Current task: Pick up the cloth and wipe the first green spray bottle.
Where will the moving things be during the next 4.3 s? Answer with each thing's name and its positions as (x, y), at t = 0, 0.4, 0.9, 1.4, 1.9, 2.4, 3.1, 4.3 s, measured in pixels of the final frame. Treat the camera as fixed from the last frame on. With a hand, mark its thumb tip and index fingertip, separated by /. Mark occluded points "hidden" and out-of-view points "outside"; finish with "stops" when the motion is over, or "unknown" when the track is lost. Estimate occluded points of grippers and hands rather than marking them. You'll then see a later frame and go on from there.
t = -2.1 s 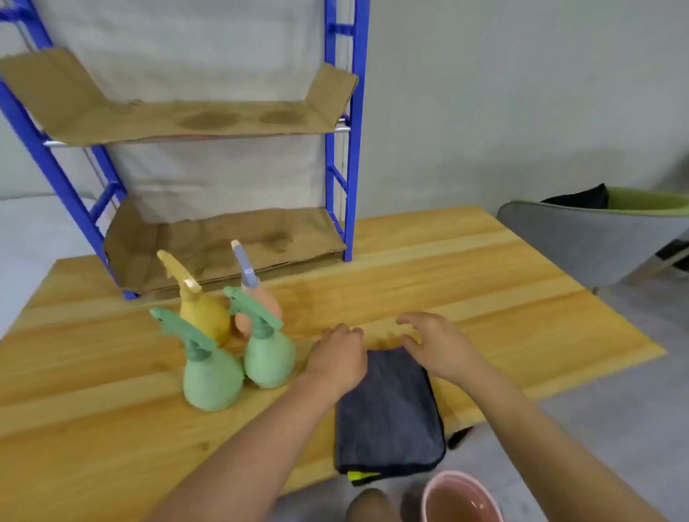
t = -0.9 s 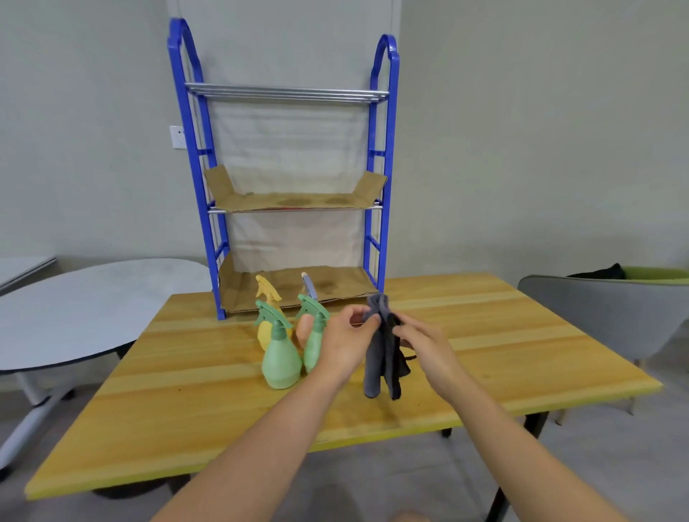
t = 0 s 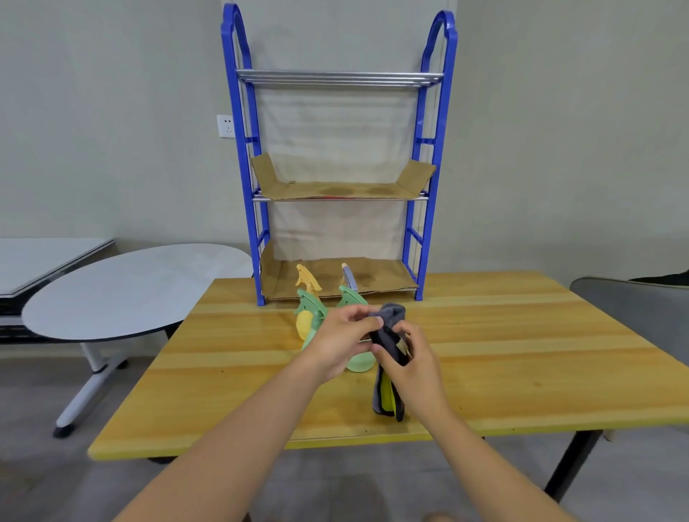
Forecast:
gray and yellow cloth: (389, 357) (397, 342) (382, 356) (375, 360) (363, 391) (358, 400) (352, 391) (384, 390)
green spray bottle: (358, 347) (358, 347) (359, 346) (366, 358) (368, 365) stops
left hand: (379, 321)/(384, 318) (354, 291)/(365, 284) (361, 305)/(370, 303) (370, 313)/(375, 311) (372, 321)/(378, 321) stops
right hand: (375, 350)/(390, 331) (392, 347)/(391, 330) (394, 370)/(385, 346) (391, 368)/(378, 350) (391, 403)/(368, 393) (380, 399)/(364, 401) (370, 399)/(359, 398) (403, 392)/(394, 387)

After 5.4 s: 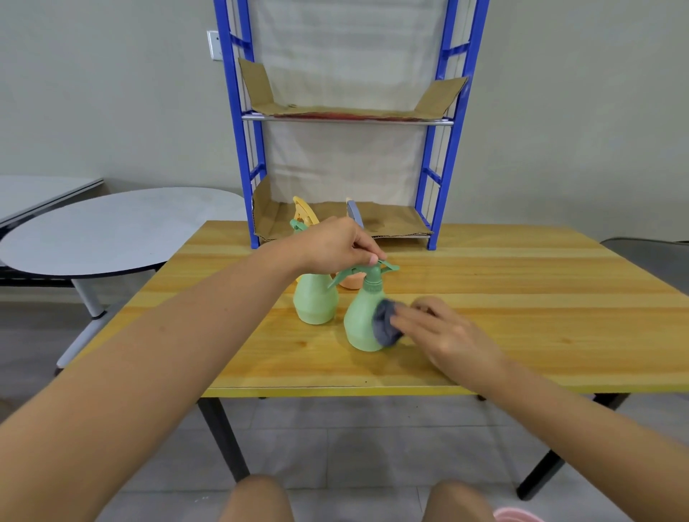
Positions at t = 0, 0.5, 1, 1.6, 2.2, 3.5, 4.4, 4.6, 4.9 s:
gray and yellow cloth: (388, 324) (350, 302) (367, 313) (349, 293) (351, 290) (359, 294) (420, 293) (414, 303) (465, 315)
left hand: (375, 258)/(384, 257) (375, 258)/(383, 258) (377, 257)/(384, 258) (356, 253)/(332, 262) (359, 252)/(337, 269) (359, 251)/(336, 259) (360, 269)/(354, 266) (362, 268)/(356, 264) (380, 266)/(376, 252)
right hand: (419, 321)/(396, 310) (376, 309)/(360, 305) (393, 325)/(374, 317) (367, 309)/(352, 292) (379, 300)/(363, 282) (383, 308)/(367, 290) (402, 252)/(381, 244) (409, 261)/(390, 255) (460, 272)/(439, 269)

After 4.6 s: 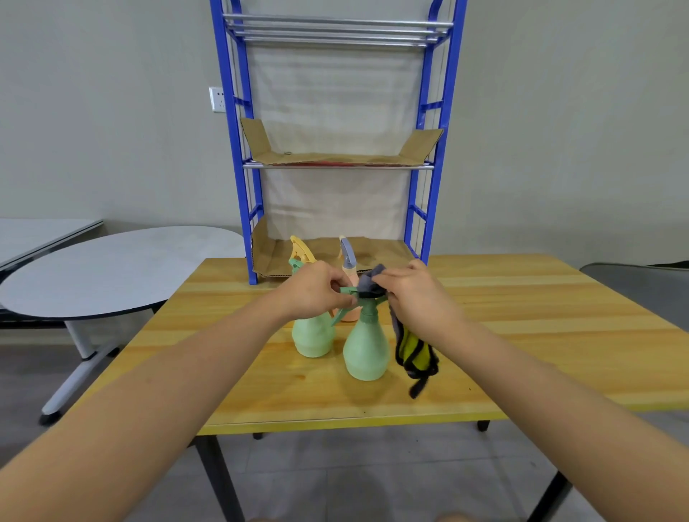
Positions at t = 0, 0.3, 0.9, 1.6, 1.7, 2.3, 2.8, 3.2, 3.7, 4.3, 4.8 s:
gray and yellow cloth: (407, 334) (454, 344) (449, 372) (355, 339) (342, 330) (374, 385) (345, 355) (350, 348) (365, 375) (364, 326) (379, 357)
green spray bottle: (366, 341) (366, 339) (367, 342) (354, 346) (353, 349) (355, 337) (358, 331) (358, 324) (356, 337) stops
left hand: (357, 302)/(351, 299) (374, 300)/(370, 286) (356, 299)/(378, 301) (361, 296)/(367, 288) (361, 296)/(367, 288) (362, 294)/(365, 286) (361, 294)/(364, 287) stops
right hand: (400, 294)/(382, 289) (447, 303)/(428, 301) (439, 340)/(423, 333) (384, 346)/(358, 333) (374, 336)/(350, 328) (349, 394)/(343, 393) (356, 373)/(339, 363) (351, 369)/(341, 361) (364, 392)/(351, 388) (390, 350)/(362, 331) (397, 383)/(377, 364)

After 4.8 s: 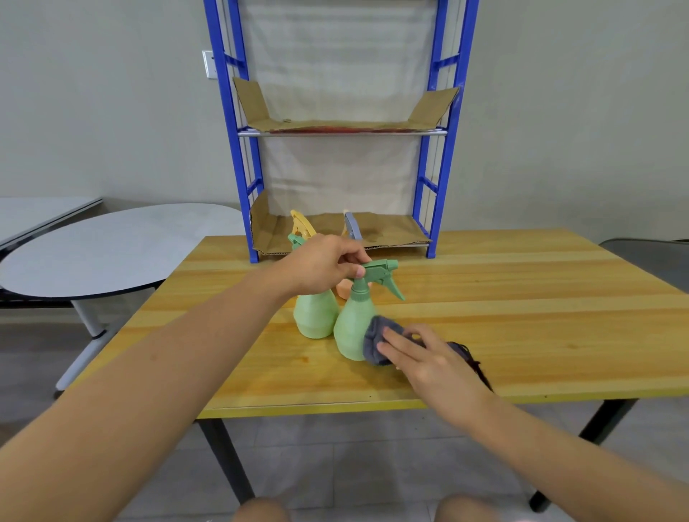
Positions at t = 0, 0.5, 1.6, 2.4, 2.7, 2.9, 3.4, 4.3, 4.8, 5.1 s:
gray and yellow cloth: (385, 339) (398, 365) (345, 310) (404, 275) (369, 246) (353, 263) (415, 274) (393, 314) (370, 327) (369, 339)
green spray bottle: (357, 320) (358, 321) (352, 329) (357, 324) (360, 326) (361, 323) (364, 322) (350, 293) stops
left hand: (362, 271)/(368, 267) (362, 273)/(367, 268) (362, 266)/(345, 278) (362, 267)/(361, 276) (365, 324)/(333, 273) (370, 335)/(344, 293) (374, 338)/(347, 298) (358, 286)/(353, 277) (363, 294)/(358, 280) (375, 296)/(364, 287)
right hand: (404, 366)/(384, 346) (407, 382)/(385, 372) (369, 323)/(354, 306) (427, 297)/(407, 273) (387, 269)/(365, 247) (374, 282)/(352, 271) (441, 302)/(420, 282) (414, 344)/(402, 310) (403, 347)/(385, 323) (397, 358)/(379, 337)

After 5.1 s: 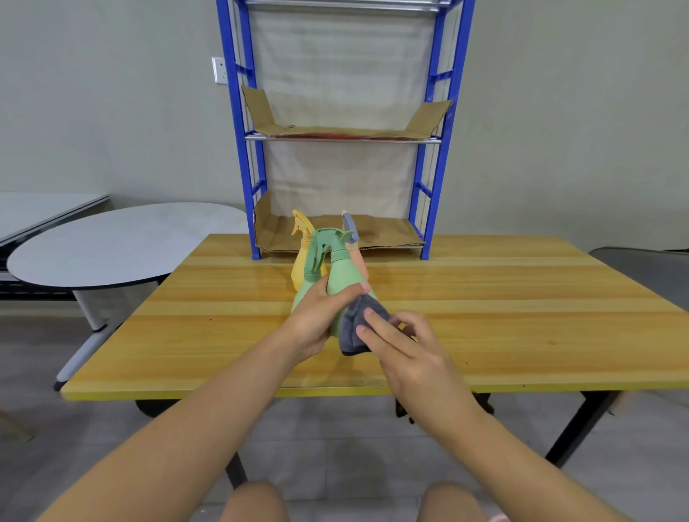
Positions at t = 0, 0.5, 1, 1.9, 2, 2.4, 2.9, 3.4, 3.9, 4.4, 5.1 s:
gray and yellow cloth: (362, 325) (393, 314) (402, 312) (395, 317) (387, 321) (396, 311) (406, 302) (388, 315) (413, 293) (397, 310) (417, 294)
green spray bottle: (346, 285) (356, 290) (369, 281) (373, 272) (370, 273) (364, 275) (365, 276) (364, 275) (383, 271) (390, 277) (384, 273)
left hand: (368, 287)/(359, 281) (380, 281)/(370, 272) (381, 276)/(376, 267) (392, 275)/(385, 276) (386, 270)/(379, 266) (385, 271)/(379, 270) (379, 263)/(375, 265) (374, 267)/(362, 262) (376, 241)/(382, 254) (381, 250)/(377, 264) (379, 241)/(381, 254)
right hand: (387, 343)/(370, 323) (411, 337)/(395, 317) (424, 329)/(408, 308) (417, 334)/(400, 320) (416, 331)/(399, 318) (421, 325)/(403, 310) (423, 318)/(406, 300) (411, 329)/(393, 315) (429, 316)/(415, 293) (417, 331)/(406, 308) (436, 317)/(422, 298)

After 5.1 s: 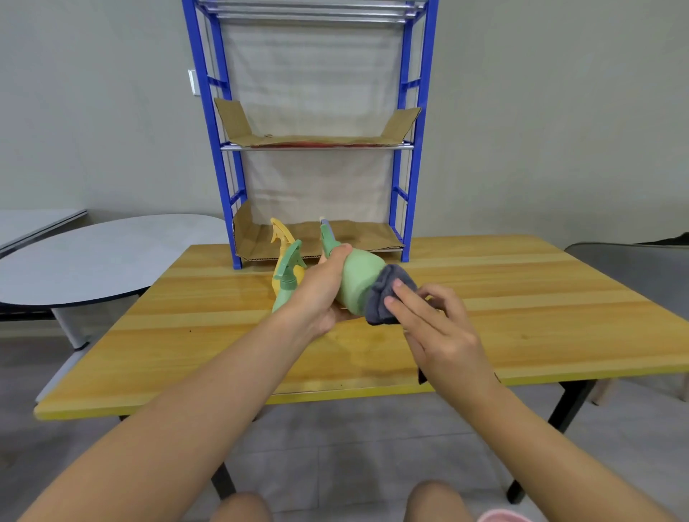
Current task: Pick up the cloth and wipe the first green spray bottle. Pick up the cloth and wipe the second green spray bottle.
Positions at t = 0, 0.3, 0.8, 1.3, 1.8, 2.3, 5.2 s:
gray and yellow cloth: (388, 296) (383, 315) (299, 272) (177, 297) (195, 271) (201, 246) hidden
green spray bottle: (358, 277) (356, 255) (241, 218) (125, 292) (167, 273) (179, 261) (170, 257)
green spray bottle: (286, 288) (286, 288) (286, 288) (286, 288) (286, 288) (286, 288) (303, 306)
left hand: (351, 246)/(355, 259) (356, 230)/(349, 237) (252, 202)/(229, 195) (137, 285)/(118, 277) (177, 272)/(160, 257) (180, 256)/(154, 249) (293, 255)/(304, 258)
right hand: (406, 318)/(392, 300) (407, 329)/(388, 313) (313, 285)/(289, 271) (212, 323)/(181, 307) (207, 275)/(191, 269) (220, 251)/(199, 241) unknown

